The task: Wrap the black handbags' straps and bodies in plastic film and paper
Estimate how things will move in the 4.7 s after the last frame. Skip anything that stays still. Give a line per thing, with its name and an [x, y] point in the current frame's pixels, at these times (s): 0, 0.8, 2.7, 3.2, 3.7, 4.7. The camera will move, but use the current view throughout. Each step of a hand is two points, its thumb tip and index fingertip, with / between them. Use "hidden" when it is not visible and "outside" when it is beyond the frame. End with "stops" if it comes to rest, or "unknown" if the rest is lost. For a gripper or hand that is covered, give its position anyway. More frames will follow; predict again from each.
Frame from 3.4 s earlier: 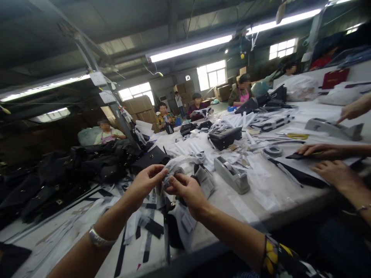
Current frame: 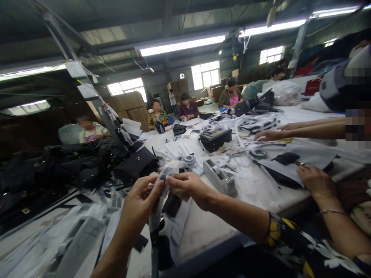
black handbag wrapped in paper and film: [171, 212] [168, 213] hidden hidden [177, 211] [168, 232]
small white paper label: [164, 178] [166, 182] hidden hidden [158, 191] [164, 196]
right hand: [169, 178]/[169, 190] [167, 188]/[164, 190] [201, 170]/[199, 169] [226, 169]/[225, 175] [234, 187]/[236, 192] [165, 199]/[172, 211]

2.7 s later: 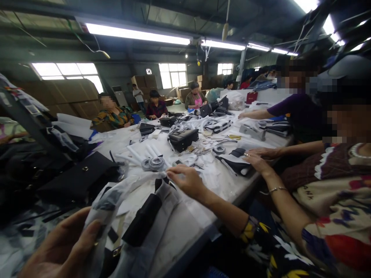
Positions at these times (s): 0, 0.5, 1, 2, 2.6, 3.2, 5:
black handbag wrapped in paper and film: hidden hidden [139, 232] [139, 249] [140, 247] [141, 235] [179, 205]
small white paper label: hidden hidden [106, 216] [112, 225] [118, 221] [114, 218] hidden
right hand: [167, 175]/[165, 174] [193, 169]/[193, 175] [200, 185]/[203, 190] [113, 230]/[126, 242] [120, 225]/[135, 233] [143, 203]/[141, 208] [169, 188]/[169, 175]

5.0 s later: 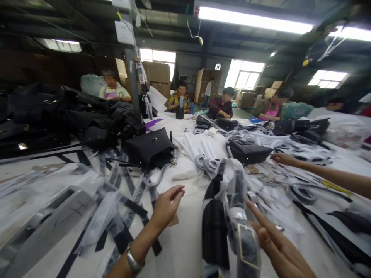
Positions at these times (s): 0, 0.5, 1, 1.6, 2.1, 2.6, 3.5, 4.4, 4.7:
black handbag wrapped in paper and film: [225, 232] [213, 234] [202, 237] stops
brown hang tag with string: hidden hidden hidden [226, 189] [247, 250] [297, 247] [272, 247] [274, 273] [280, 257]
left hand: [182, 193]/[185, 188] [211, 174]/[208, 171] [209, 161]/[206, 162] [232, 159]/[223, 155] [296, 203]/[274, 179] [307, 215]/[279, 201] [285, 243]/[274, 233] [289, 257]/[269, 267] [268, 215]/[257, 222]

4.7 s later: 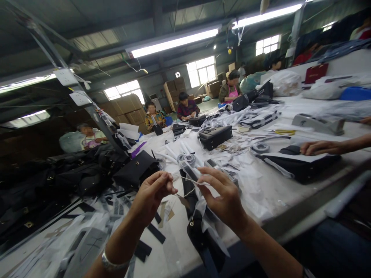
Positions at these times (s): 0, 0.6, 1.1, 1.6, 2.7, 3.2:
black handbag wrapped in paper and film: [200, 222] [200, 222] [200, 222] [199, 212] [198, 220] [198, 220]
brown hang tag with string: [184, 190] [186, 194] [211, 198] hidden [216, 214] [203, 193]
left hand: [169, 174]/[171, 180] [178, 160]/[184, 161] [195, 186]/[199, 190] [196, 208]/[199, 206] [184, 202]/[180, 189] [200, 198]/[196, 181]
right hand: [203, 184]/[199, 184] [193, 198]/[192, 168] [223, 199]/[220, 204] [205, 210]/[204, 220] [214, 220]/[208, 203] [199, 202]/[198, 174]

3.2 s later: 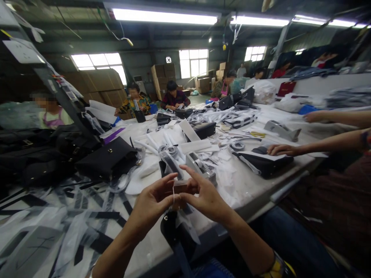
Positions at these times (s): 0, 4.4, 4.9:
black handbag with gold clasp: [108, 161] [107, 152] [139, 187]
left hand: [180, 193]/[177, 174] [81, 133]/[76, 133] unknown
right hand: [178, 197]/[180, 167] [167, 159]/[164, 160] [160, 175]/[167, 162]

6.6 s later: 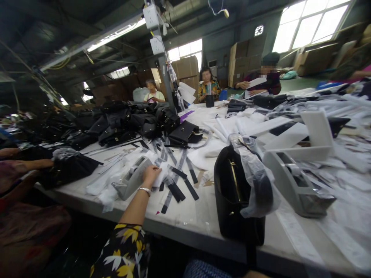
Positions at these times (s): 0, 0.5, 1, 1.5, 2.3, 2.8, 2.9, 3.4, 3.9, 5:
clear plastic strap sleeve: [160, 173] [155, 166] [166, 179] [194, 218] [228, 271] outside outside outside [245, 253] [236, 229]
left hand: [160, 168]/[158, 167] [156, 162]/[155, 161] [161, 171]/[161, 173] [195, 221]/[194, 210] [228, 275]/[222, 270] outside/[231, 277] outside/[232, 277] [241, 265]/[236, 251] [236, 225]/[233, 216] [233, 250]/[240, 238]

